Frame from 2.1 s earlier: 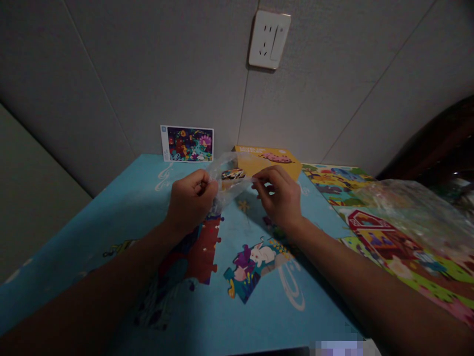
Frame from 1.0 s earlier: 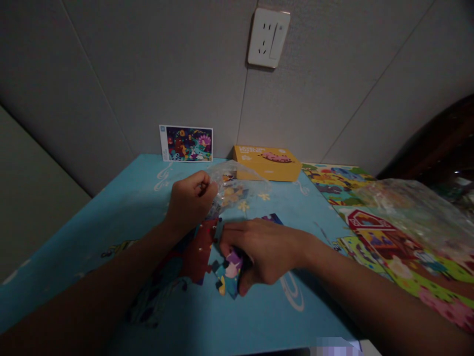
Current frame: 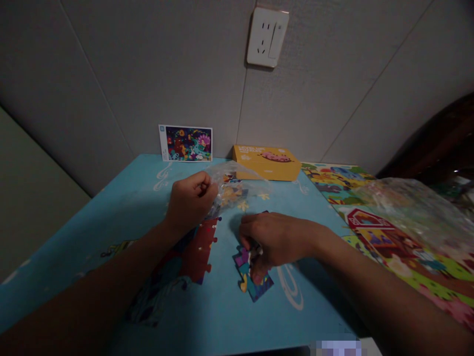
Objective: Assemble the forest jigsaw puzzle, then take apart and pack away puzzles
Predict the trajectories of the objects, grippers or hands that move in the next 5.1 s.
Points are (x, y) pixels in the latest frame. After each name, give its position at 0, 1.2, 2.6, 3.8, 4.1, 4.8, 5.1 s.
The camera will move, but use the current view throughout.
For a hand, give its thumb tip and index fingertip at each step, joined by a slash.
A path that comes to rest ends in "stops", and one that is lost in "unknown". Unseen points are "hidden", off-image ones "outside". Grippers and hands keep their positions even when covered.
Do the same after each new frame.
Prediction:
clear plastic bag of puzzle pieces: (234, 188) (234, 188) (233, 187) (226, 186) (227, 187) (235, 189) (213, 171)
puzzle pieces with white rabbit: (253, 271) (271, 264) (281, 244) (239, 185) (235, 185) hidden hidden
left hand: (214, 186)/(206, 197) (215, 187)/(207, 198) (216, 187)/(209, 199) (222, 193)/(210, 205) (221, 192)/(211, 205) (220, 187)/(210, 198) (189, 154)/(186, 160)
right hand: (254, 293)/(249, 252) (275, 268)/(261, 256) (272, 241)/(272, 236) (245, 192)/(246, 185) (253, 191)/(244, 186) (264, 183)/(267, 193) (244, 198)/(238, 195)

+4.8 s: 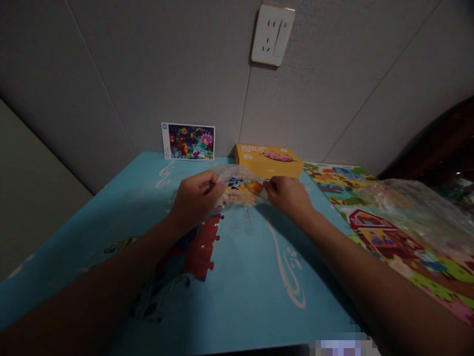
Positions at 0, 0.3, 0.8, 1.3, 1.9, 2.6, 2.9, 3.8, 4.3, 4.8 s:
clear plastic bag of puzzle pieces: (238, 188) (217, 169) (212, 164) (213, 166) (211, 166) (217, 171) stops
puzzle pieces with red tree and purple leaves: (188, 256) (188, 256) (188, 254) (192, 253) (244, 249) (241, 248) (242, 249) (242, 250) (240, 251) (236, 248)
left hand: (223, 185)/(214, 196) (193, 151)/(190, 158) (188, 148)/(182, 156) (188, 151)/(184, 157) (186, 153)/(181, 159) (195, 161)/(193, 166) (196, 162)/(194, 168) stops
right hand: (267, 182)/(269, 192) (248, 197)/(242, 194) (206, 278)/(193, 243) (218, 267)/(198, 234) (253, 205)/(251, 192) (252, 207)/(256, 191) (252, 201)/(252, 190) (245, 215)/(246, 202) (255, 241)/(256, 221) (243, 226)/(239, 211)

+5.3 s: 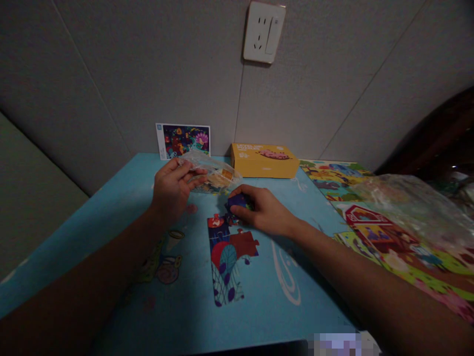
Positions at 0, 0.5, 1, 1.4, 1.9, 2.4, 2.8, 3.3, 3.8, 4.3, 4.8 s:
puzzle pieces with red tree and purple leaves: (230, 247) (230, 248) (225, 251) (224, 251) (221, 257) (221, 259) (222, 259) (222, 263) (221, 266) (230, 239) (226, 295)
left hand: (191, 162)/(190, 168) (191, 162)/(190, 169) (192, 163)/(191, 169) (193, 164)/(191, 169) (193, 164)/(194, 170) (195, 166)/(192, 171) (195, 166)/(194, 170) (196, 167)/(193, 171) (197, 167)/(194, 171) (198, 168)/(195, 171) (200, 169)/(196, 172)
right hand: (231, 212)/(229, 203) (219, 238)/(229, 220) (217, 247)/(222, 227) (210, 239)/(211, 224) (204, 258)/(206, 229) (214, 263)/(208, 236) (215, 268)/(219, 237) (215, 276)/(220, 244) (223, 286)/(223, 245) (219, 260)/(221, 239) (232, 324)/(217, 291)

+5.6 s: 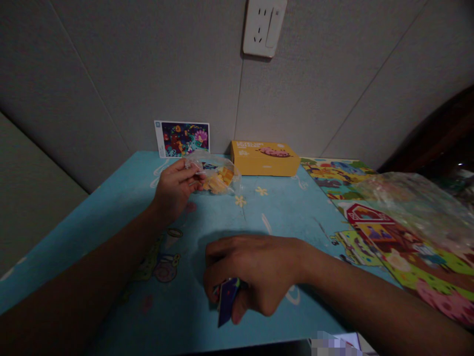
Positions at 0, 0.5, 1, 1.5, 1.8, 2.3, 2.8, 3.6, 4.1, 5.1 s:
clear plastic bag of puzzle pieces: (212, 174) (212, 175) (212, 174) (210, 181) (202, 182) (202, 183) (203, 185) (214, 180) (223, 163) (208, 174)
puzzle pieces with red tree and purple leaves: (228, 298) (246, 254) (246, 259) (243, 213) (239, 205) (244, 199) hidden hidden hidden hidden
left hand: (200, 169)/(197, 171) (201, 168)/(198, 171) (201, 169)/(199, 172) (211, 188)/(198, 201) (224, 201)/(209, 215) (227, 207)/(211, 220) (227, 210)/(213, 222) (199, 162)/(199, 171) (219, 179)/(217, 171) (190, 153)/(186, 155)
right hand: (233, 324)/(218, 308) (256, 283)/(230, 247) (252, 290)/(247, 243) (234, 224)/(230, 202) (231, 191)/(225, 185) (228, 189)/(234, 194) (228, 201)/(229, 189) (241, 191)/(239, 193) (248, 187)/(243, 184) (240, 187)/(244, 192)

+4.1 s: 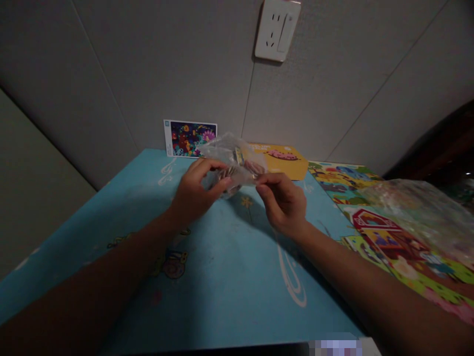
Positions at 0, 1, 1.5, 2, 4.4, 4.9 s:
clear plastic bag of puzzle pieces: (233, 163) (219, 174) (218, 161) (219, 189) (336, 143) (336, 143)
empty clear plastic bag: (424, 213) (424, 213) (424, 213) (424, 213) (424, 213) (407, 155)
left hand: (228, 180)/(227, 171) (202, 152)/(198, 155) (186, 144)/(185, 154) (233, 187)/(228, 177) (235, 187)/(245, 188) (234, 189)/(245, 188)
right hand: (258, 188)/(253, 185) (249, 188)/(252, 193) (252, 183)/(256, 190) (232, 222)/(227, 217) (342, 175)/(368, 150) (421, 177)/(433, 168)

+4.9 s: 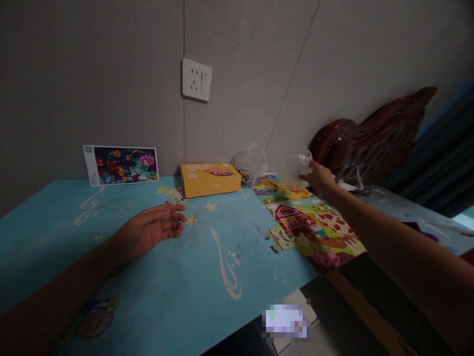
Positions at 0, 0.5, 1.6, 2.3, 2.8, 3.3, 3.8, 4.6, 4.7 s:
empty clear plastic bag: (293, 166) (278, 177) stops
assembled farm jigsaw puzzle: (317, 228) hidden (224, 258) (197, 272) stops
yellow cardboard puzzle box: (210, 179) (210, 179) (210, 179) (198, 180) (189, 177) (193, 183) (199, 188) (181, 187) (181, 187)
left hand: (172, 212)/(185, 209) (175, 212)/(185, 209) (185, 227)/(189, 217) (161, 210)/(159, 196) (153, 207)/(147, 187) (163, 210)/(156, 186) (163, 207)/(157, 212) (154, 204)/(148, 200) (154, 203)/(150, 198)

